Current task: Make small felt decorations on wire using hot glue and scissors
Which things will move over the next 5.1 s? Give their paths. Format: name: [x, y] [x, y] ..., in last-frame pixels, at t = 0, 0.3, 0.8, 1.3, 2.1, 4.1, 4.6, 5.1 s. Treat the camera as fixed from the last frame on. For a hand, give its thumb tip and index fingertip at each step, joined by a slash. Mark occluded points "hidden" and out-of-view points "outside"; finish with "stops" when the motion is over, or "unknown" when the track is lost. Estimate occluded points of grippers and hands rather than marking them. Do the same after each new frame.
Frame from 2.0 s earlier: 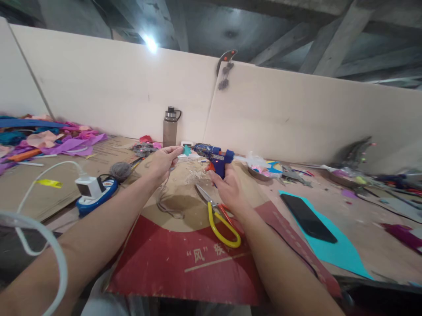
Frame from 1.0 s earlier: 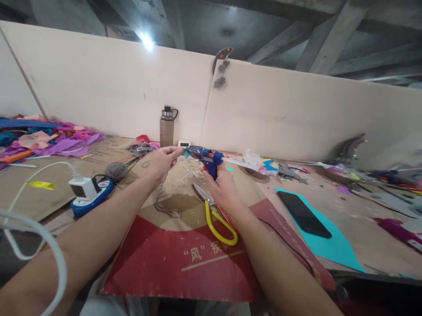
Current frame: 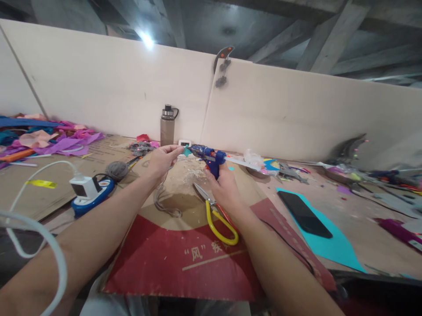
blue hot glue gun: [210, 156] [211, 156] [210, 156] [210, 156] [209, 156] [212, 165] hidden hidden
small teal felt piece on gray yarn: [187, 152] [188, 152] [187, 152] [187, 152] [186, 152] [191, 155] [197, 158] [198, 160]
left hand: [184, 148]/[183, 150] [185, 149]/[184, 151] [184, 149]/[183, 151] [185, 149]/[184, 151] [185, 148]/[184, 150] [189, 153]/[188, 155] [192, 157]/[193, 157] [197, 158]/[196, 159]
right hand: [208, 169]/[207, 159] [208, 168]/[208, 160] [209, 169]/[207, 161] [208, 168]/[207, 161] [208, 170]/[207, 163] [209, 173]/[213, 173] [200, 164]/[205, 162] [200, 163]/[203, 164]

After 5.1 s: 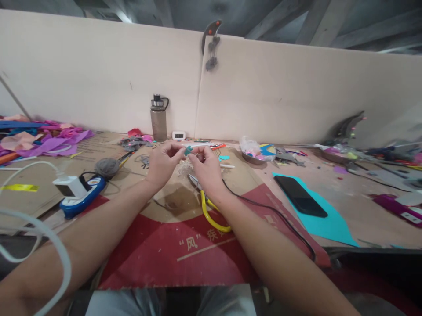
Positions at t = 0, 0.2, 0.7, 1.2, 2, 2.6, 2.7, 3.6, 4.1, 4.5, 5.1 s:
small teal felt piece on gray yarn: [188, 151] [190, 150] [191, 152] [192, 152] [192, 151] [191, 157] [191, 157] [191, 163] stops
left hand: [186, 149]/[186, 150] [188, 150]/[188, 153] [189, 151]/[189, 153] [190, 152]/[190, 155] [192, 152]/[189, 153] [191, 154]/[187, 157] [192, 155]/[188, 158] [193, 159]/[189, 163] stops
right hand: [190, 154]/[193, 154] [192, 152]/[193, 155] [194, 151]/[196, 157] [195, 152]/[199, 153] [194, 151]/[195, 153] [196, 154]/[196, 155] [196, 154]/[195, 155] [195, 157]/[195, 161] stops

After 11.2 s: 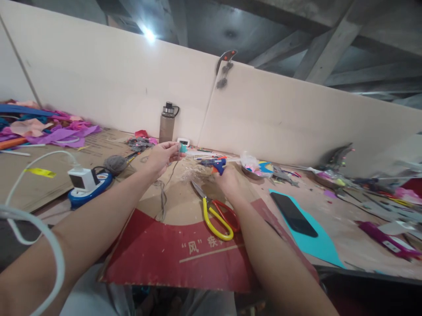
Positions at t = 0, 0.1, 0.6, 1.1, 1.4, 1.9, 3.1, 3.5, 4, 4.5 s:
blue hot glue gun: [215, 164] [220, 154] [213, 151] [208, 154] [208, 154] [208, 155] [208, 154] [218, 151] [207, 174] hidden
small teal felt piece on gray yarn: [183, 148] [184, 148] [183, 150] [185, 152] [186, 153] [185, 153] [185, 152] [182, 152] [190, 155] [197, 163]
left hand: [181, 146]/[181, 147] [182, 146]/[181, 147] [181, 147]/[180, 149] [184, 148]/[182, 150] [184, 149]/[183, 150] [184, 148]/[183, 150] [184, 148]/[183, 150] [182, 149]/[180, 150] [187, 155]/[190, 155] [196, 164]/[196, 161]
right hand: [218, 172]/[219, 168] [221, 167]/[225, 161] [210, 166]/[211, 156] [207, 168]/[207, 157] [207, 168]/[206, 158] [206, 168]/[207, 158] [207, 168]/[207, 157] [213, 164]/[215, 157] [211, 167]/[216, 172] [201, 163]/[202, 164]

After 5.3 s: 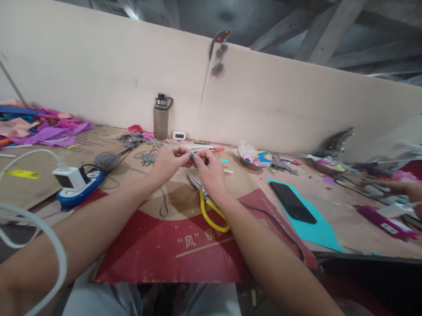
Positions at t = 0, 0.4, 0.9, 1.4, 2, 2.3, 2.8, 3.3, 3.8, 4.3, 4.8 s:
small teal felt piece on gray yarn: [192, 157] [191, 156] [192, 157] [193, 158] [197, 160] [194, 162] [197, 162] [194, 157] [167, 137] [166, 136] [173, 140]
left hand: [193, 156]/[191, 157] [192, 153]/[190, 155] [192, 154]/[191, 156] [194, 154]/[191, 156] [196, 154]/[196, 156] [194, 158]/[193, 161] [196, 155]/[195, 159] [193, 154]/[190, 155] [166, 135]/[161, 136] [165, 134]/[160, 137] [172, 137]/[170, 140]
right hand: [196, 156]/[195, 160] [194, 155]/[193, 161] [195, 155]/[195, 164] [196, 155]/[197, 164] [199, 156]/[200, 160] [196, 158]/[196, 161] [200, 157]/[200, 160] [196, 158]/[197, 157] [176, 177]/[169, 181] [206, 165]/[209, 167] [212, 170]/[212, 169]

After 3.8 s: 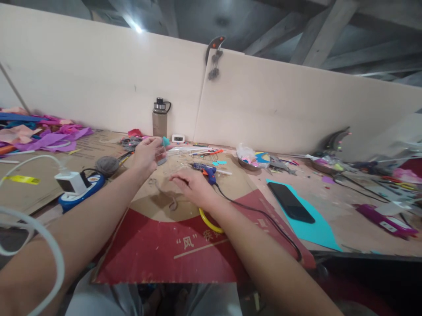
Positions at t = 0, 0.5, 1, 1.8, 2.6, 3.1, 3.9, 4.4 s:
blue hot glue gun: [206, 171] [204, 169] [208, 166] [199, 148] stops
small teal felt piece on gray yarn: [166, 141] [164, 140] [171, 144] [177, 148] stops
left hand: [164, 139]/[160, 140] [163, 138]/[159, 141] [170, 141]/[168, 144] [173, 145]/[172, 151] [176, 146]/[175, 150] stops
right hand: [174, 179]/[168, 183] [204, 167]/[207, 169] [211, 172]/[210, 171] [199, 163]/[199, 154] [199, 164]/[198, 157] [198, 164]/[198, 154] stops

